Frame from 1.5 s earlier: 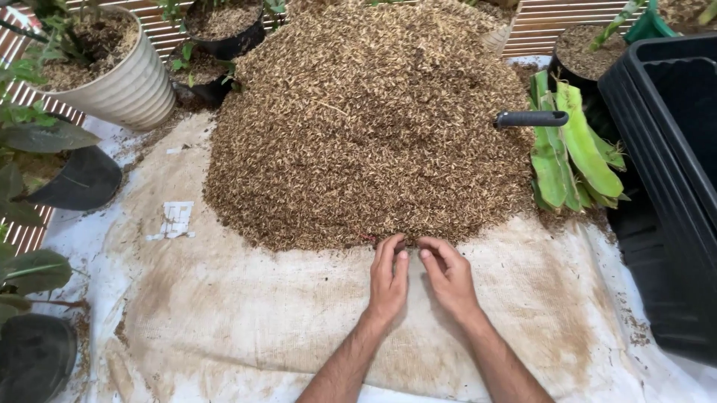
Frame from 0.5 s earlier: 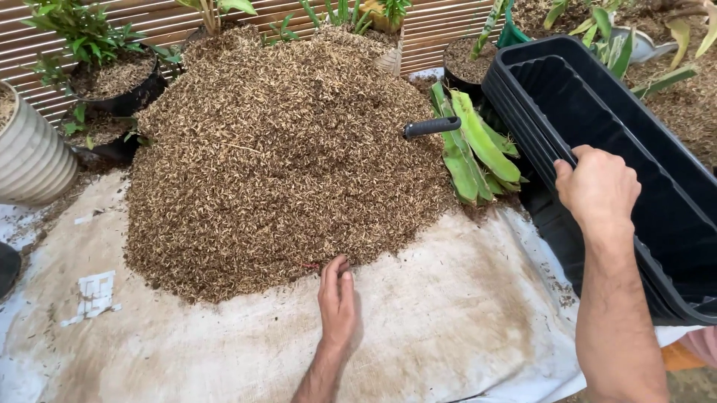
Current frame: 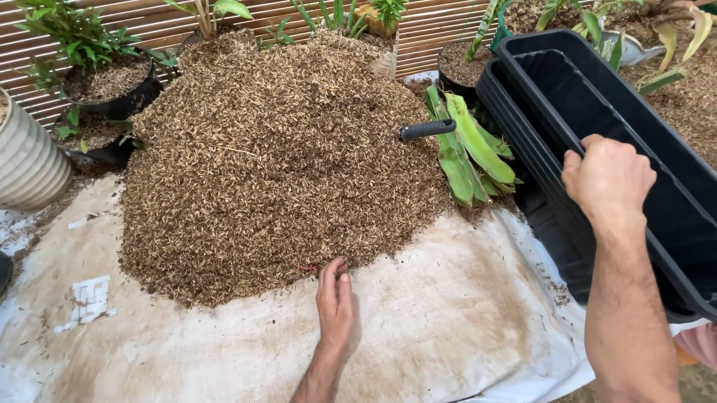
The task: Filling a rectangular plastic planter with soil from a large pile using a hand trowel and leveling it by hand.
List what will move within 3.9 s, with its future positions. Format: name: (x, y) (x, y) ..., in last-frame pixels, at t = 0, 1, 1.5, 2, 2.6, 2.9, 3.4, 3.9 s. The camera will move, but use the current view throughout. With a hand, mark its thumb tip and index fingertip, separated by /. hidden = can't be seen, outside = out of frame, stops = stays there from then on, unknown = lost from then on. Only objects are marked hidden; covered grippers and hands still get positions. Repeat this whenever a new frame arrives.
black rectangular plastic planter: (630, 162) (619, 141) (593, 143) (507, 169) (380, 274) (341, 304) (333, 303) (279, 316)
left hand: (346, 280)/(344, 259) (347, 281)/(344, 260) (355, 282)/(352, 260) (394, 283)/(382, 245) (360, 376)/(341, 332) (331, 391)/(316, 351) (306, 383)/(297, 369) outside/(240, 392)
right hand: (570, 160)/(584, 158) (565, 162)/(574, 155) (527, 193)/(501, 145) (467, 240)/(424, 198) (370, 358)/(341, 334) (352, 381)/(316, 362) (410, 354)/(373, 332) (382, 346)/(350, 332)

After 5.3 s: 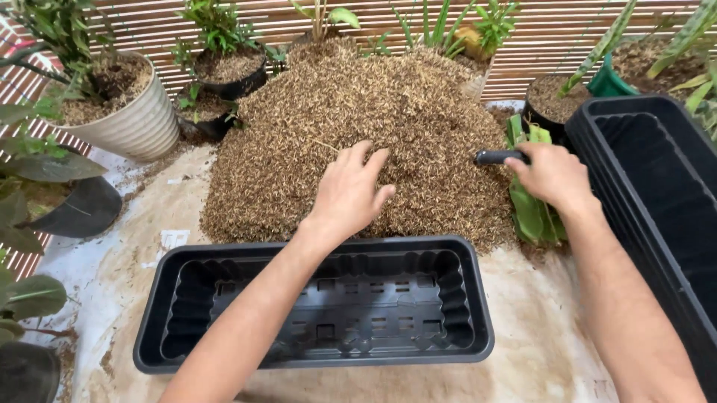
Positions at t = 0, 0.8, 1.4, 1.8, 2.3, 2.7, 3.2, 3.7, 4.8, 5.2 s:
black hand trowel: (484, 158) (480, 162) (486, 163) (496, 175) (496, 284) (479, 280) (522, 235) (467, 194) (483, 211) (484, 287)
left hand: (389, 184)/(384, 153) (422, 143)/(432, 125) (427, 152)/(434, 123) (426, 157)/(437, 128) (402, 297)/(416, 257) (396, 297)/(403, 269) (394, 196)/(393, 156) (411, 185)/(414, 142) (408, 202)/(421, 159) (393, 293)/(405, 242)
right hand: (513, 159)/(519, 148) (484, 155)/(495, 165) (490, 162)/(497, 165) (497, 174)/(516, 177) (499, 289)/(517, 283) (499, 291)/(518, 278) (548, 249)/(566, 252) (475, 201)/(483, 206) (486, 217)/(500, 217) (493, 300)/(504, 284)

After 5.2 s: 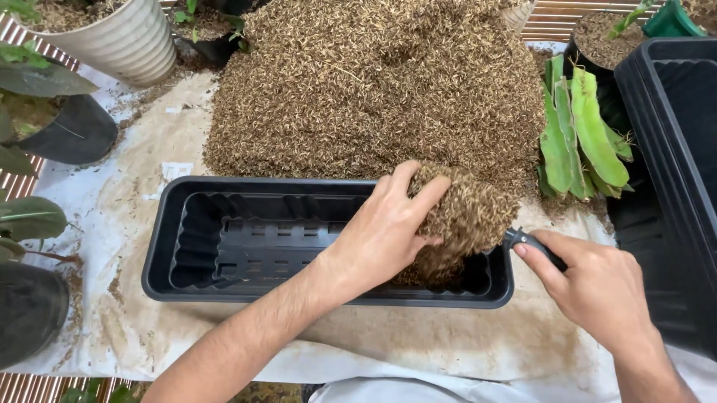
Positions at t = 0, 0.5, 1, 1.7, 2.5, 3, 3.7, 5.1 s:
black hand trowel: (510, 237) (495, 221) (546, 190) (493, 140) (522, 208) (498, 236) (560, 193) (527, 165)
left hand: (421, 235)/(442, 180) (407, 227)/(423, 194) (431, 131)/(434, 100) (447, 123)/(454, 80) (442, 188)/(445, 134) (404, 249)/(402, 207) (445, 122)/(442, 88) (441, 137)/(465, 84)
right hand: (525, 249)/(539, 234) (526, 240)/(543, 220) (569, 208)/(583, 213) (497, 146)/(499, 152) (536, 217)/(546, 206) (515, 248)/(526, 232) (583, 211)/(600, 215) (537, 171)/(548, 163)

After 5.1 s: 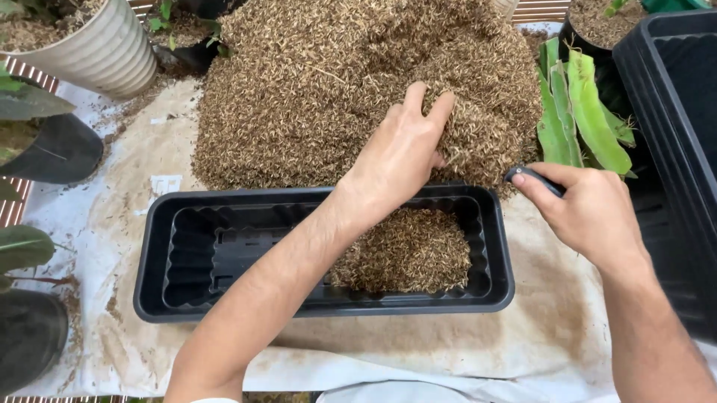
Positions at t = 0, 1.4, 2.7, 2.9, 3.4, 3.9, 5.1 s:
black hand trowel: (513, 175) (534, 187) (510, 177) (497, 223) (477, 223) (517, 209) (520, 207)
left hand: (423, 150)/(443, 96) (423, 129)/(422, 97) (423, 157)/(448, 93) (402, 217)/(420, 154) (373, 244)/(373, 221) (426, 257)/(435, 237) (398, 276)/(406, 256)
right hand: (522, 182)/(534, 171) (554, 204)/(563, 205) (526, 185)/(536, 174) (516, 235)/(522, 215) (517, 248)/(519, 217) (548, 246)/(560, 210) (549, 242)/(563, 208)

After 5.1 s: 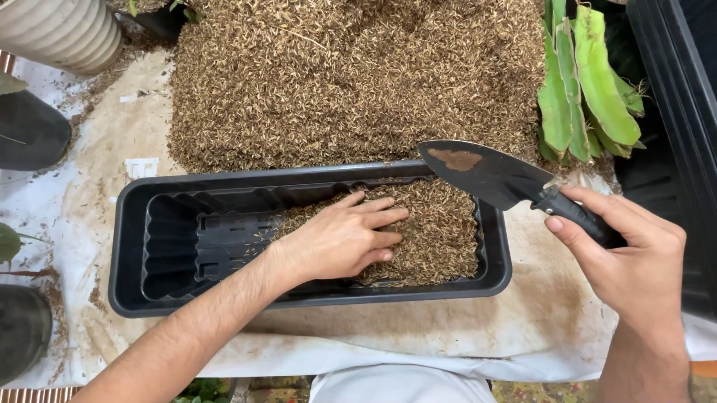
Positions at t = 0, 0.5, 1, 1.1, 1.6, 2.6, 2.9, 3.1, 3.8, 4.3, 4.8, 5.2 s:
black rectangular plastic planter: (311, 237) (311, 237) (311, 237) (311, 237) (311, 237) (311, 237) (311, 237) (311, 237) (301, 233) (319, 238) (357, 241) (368, 237)
black hand trowel: (522, 187) (519, 181) (560, 162) (567, 159) (544, 205) (534, 131) (520, 162) (482, 206) (382, 216) (498, 157) (576, 174) (560, 153)
left hand: (389, 262)/(398, 240) (369, 261)/(365, 251) (357, 239)/(357, 230) (361, 230)/(362, 218) (431, 101)/(435, 61) (447, 88)/(486, 22) (398, 123)/(437, 39) (349, 191)/(365, 113) (269, 216)/(265, 182) (272, 177)/(273, 179) (328, 169)/(328, 164) (421, 94)/(416, 90)
right hand: (552, 225)/(570, 187) (548, 221)/(565, 183) (586, 206)/(604, 179) (595, 206)/(611, 185) (566, 234)/(568, 233) (531, 139)/(536, 134) (530, 170)/(542, 156) (489, 217)/(496, 194) (391, 231)/(394, 205) (527, 201)/(540, 166) (609, 203)/(622, 202) (584, 175)/(597, 173)

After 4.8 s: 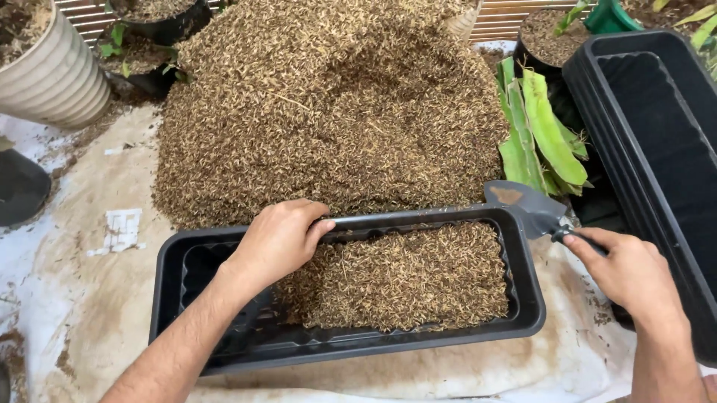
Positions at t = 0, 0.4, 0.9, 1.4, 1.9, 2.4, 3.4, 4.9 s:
black hand trowel: (543, 217) (528, 200) (492, 165) (479, 149) (497, 141) (454, 256) (546, 119) (493, 127)
left hand: (322, 221)/(321, 216) (404, 152)/(399, 147) (422, 131)/(419, 96) (428, 143)/(433, 95) (436, 127)/(450, 76) (375, 270)/(380, 209) (391, 167)/(386, 145) (431, 153)/(429, 103)
right hand: (574, 244)/(585, 242) (551, 219)/(561, 216) (507, 178)/(515, 181) (491, 158)/(493, 160) (516, 152)/(516, 147) (489, 270)/(484, 251) (570, 145)/(583, 132) (502, 147)/(508, 142)

